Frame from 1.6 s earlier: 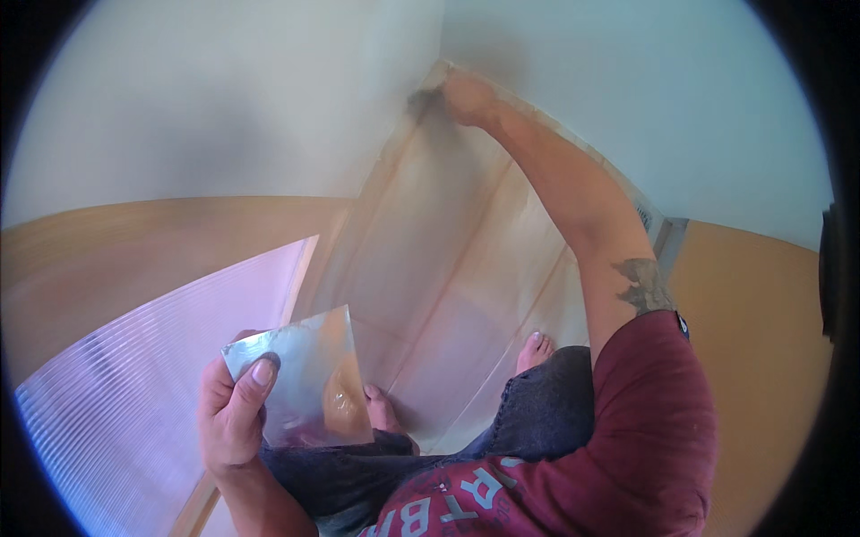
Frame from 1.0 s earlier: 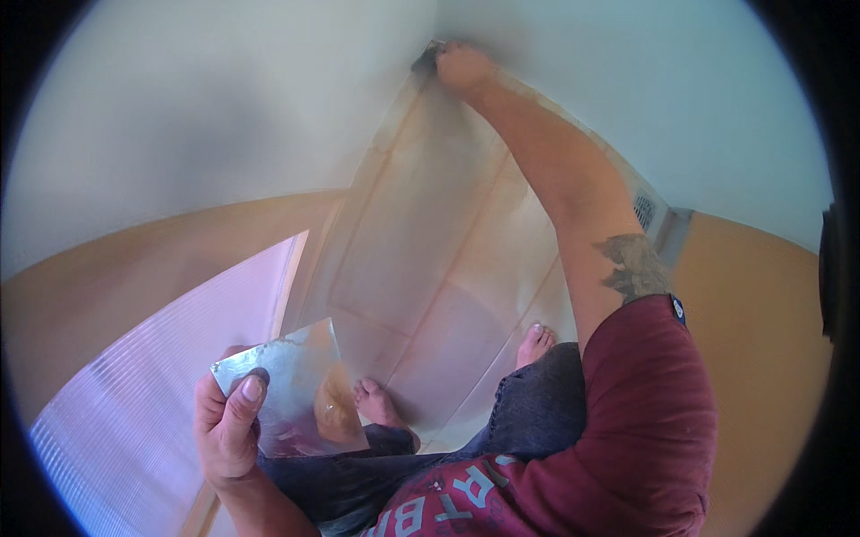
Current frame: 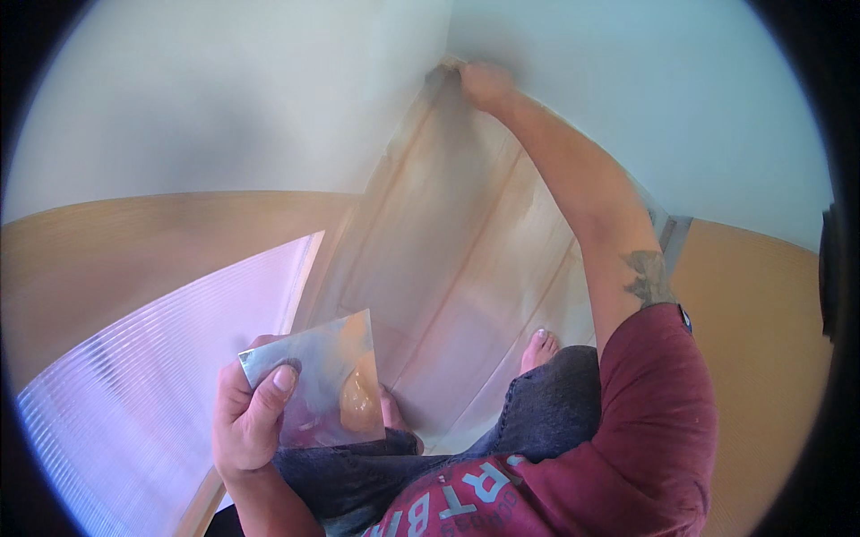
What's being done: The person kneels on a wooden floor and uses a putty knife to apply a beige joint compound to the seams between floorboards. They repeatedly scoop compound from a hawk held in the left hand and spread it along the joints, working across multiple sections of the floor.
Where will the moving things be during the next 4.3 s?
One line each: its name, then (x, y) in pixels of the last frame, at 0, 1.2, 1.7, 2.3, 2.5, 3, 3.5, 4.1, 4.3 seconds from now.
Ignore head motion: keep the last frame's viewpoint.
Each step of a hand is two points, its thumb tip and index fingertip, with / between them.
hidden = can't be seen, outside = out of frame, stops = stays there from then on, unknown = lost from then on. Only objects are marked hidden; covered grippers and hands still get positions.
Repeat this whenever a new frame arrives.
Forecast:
large shiny metal plate with compound: (320, 380) (329, 322) (312, 295) (286, 372) (290, 382) (304, 373) (385, 310) (354, 319) (319, 335)
small dark metal putty scraper: (446, 72) (460, 166) (425, 326) (464, 73) (447, 81) (455, 71) (458, 189) (483, 188) (456, 195)
left hand: (283, 368)/(300, 358) (293, 291)/(315, 276) (267, 274)/(292, 251) (221, 400)/(235, 355) (231, 409)/(244, 364) (259, 388)/(271, 347) (326, 283)/(363, 268) (289, 298)/(330, 276) (261, 311)/(299, 286)
right hand: (468, 84)/(467, 83) (475, 177)/(457, 160) (474, 346)/(411, 333) (473, 82)/(465, 71) (462, 82)/(457, 73) (464, 81)/(467, 79) (485, 226)/(460, 194) (466, 223)/(461, 210) (449, 216)/(446, 205)

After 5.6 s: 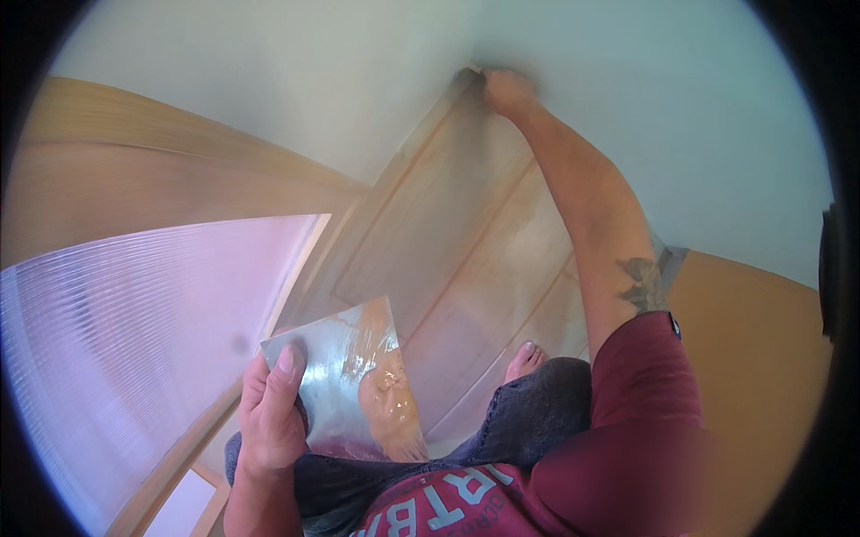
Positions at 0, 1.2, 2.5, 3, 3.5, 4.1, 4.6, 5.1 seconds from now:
large shiny metal plate with compound: (351, 380) (499, 402) (485, 60) (655, 494) outside outside outside (175, 516)
small dark metal putty scraper: (473, 79) (543, 248) outside hidden hidden outside outside (525, 417)
left hand: (280, 351)/(309, 327) (484, 348)/(497, 341) (499, 55)/(504, 57) (651, 484)/(652, 481) outside outside unknown
right hand: (494, 87)/(491, 83) (545, 262)/(547, 251) outside outside unknown

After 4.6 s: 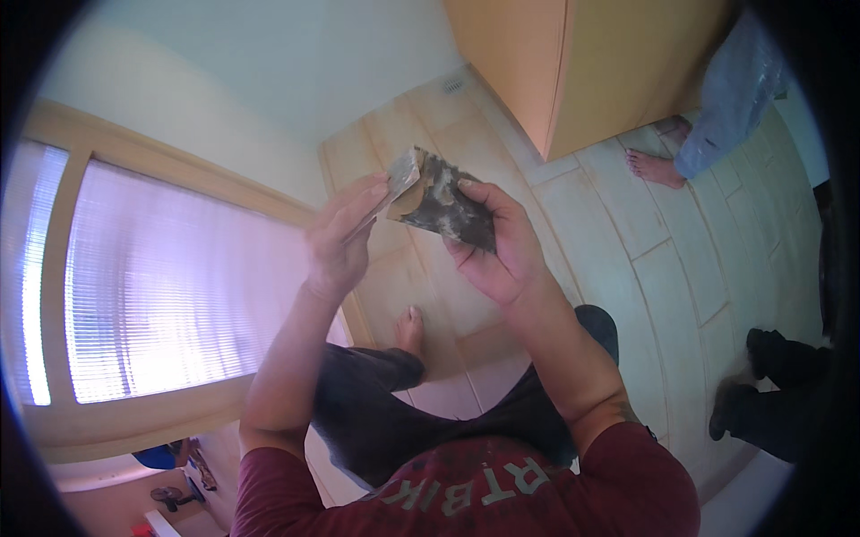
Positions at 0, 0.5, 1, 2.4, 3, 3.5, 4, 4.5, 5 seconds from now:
large shiny metal plate with compound: (390, 188) (297, 288) (286, 349) (287, 335) (292, 339) (292, 336) (291, 328) (298, 314) (287, 319)
small dark metal putty scraper: (446, 201) (498, 190) (458, 190) (487, 231) (491, 239) (485, 215) (521, 283) (527, 284) (506, 258)
left hand: (365, 205)/(377, 180) (261, 313)/(264, 299) (245, 354)/(249, 334) (249, 350)/(249, 333) (249, 349)/(251, 329) (248, 339)/(252, 321) (250, 333)/(254, 320) (264, 317)/(269, 310) (250, 321)/(253, 309)
right hand: (477, 183)/(458, 176) (492, 180)/(492, 181) (463, 199)/(468, 196) (501, 233)/(495, 232) (495, 250)/(502, 241) (496, 224)/(494, 219) (524, 292)/(518, 285) (543, 289)/(522, 293) (531, 257)/(512, 253)

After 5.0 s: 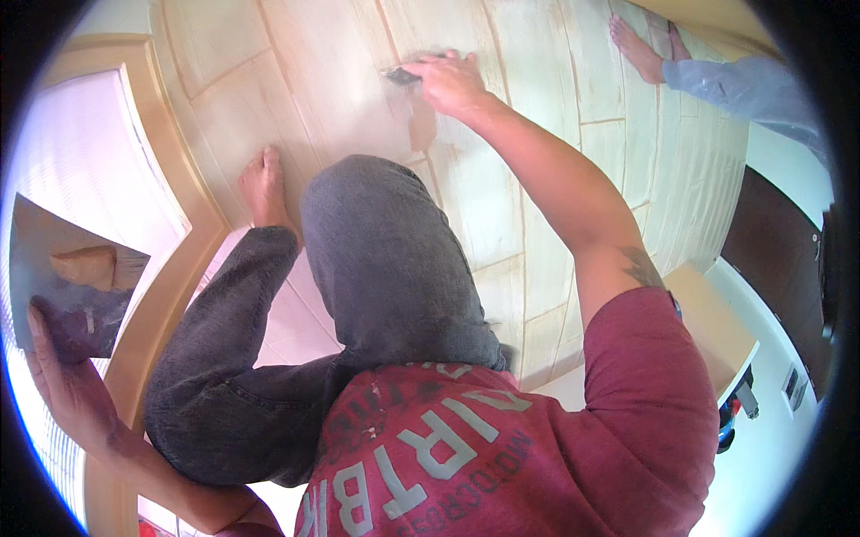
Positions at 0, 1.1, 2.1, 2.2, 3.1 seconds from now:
large shiny metal plate with compound: (74, 279) (78, 264) (82, 261) (81, 262) (186, 464)
small dark metal putty scraper: (403, 75) (415, 93) (383, 27) (390, 68) (379, 73)
left hand: (38, 336)/(35, 301) (45, 314)/(46, 286) (42, 315)/(47, 283) (42, 315)/(46, 285) (164, 507)/(138, 471)
right hand: (444, 80)/(413, 69) (443, 108)/(425, 92) (419, 40)/(394, 30) (418, 69)/(394, 63) (390, 94)/(385, 77)

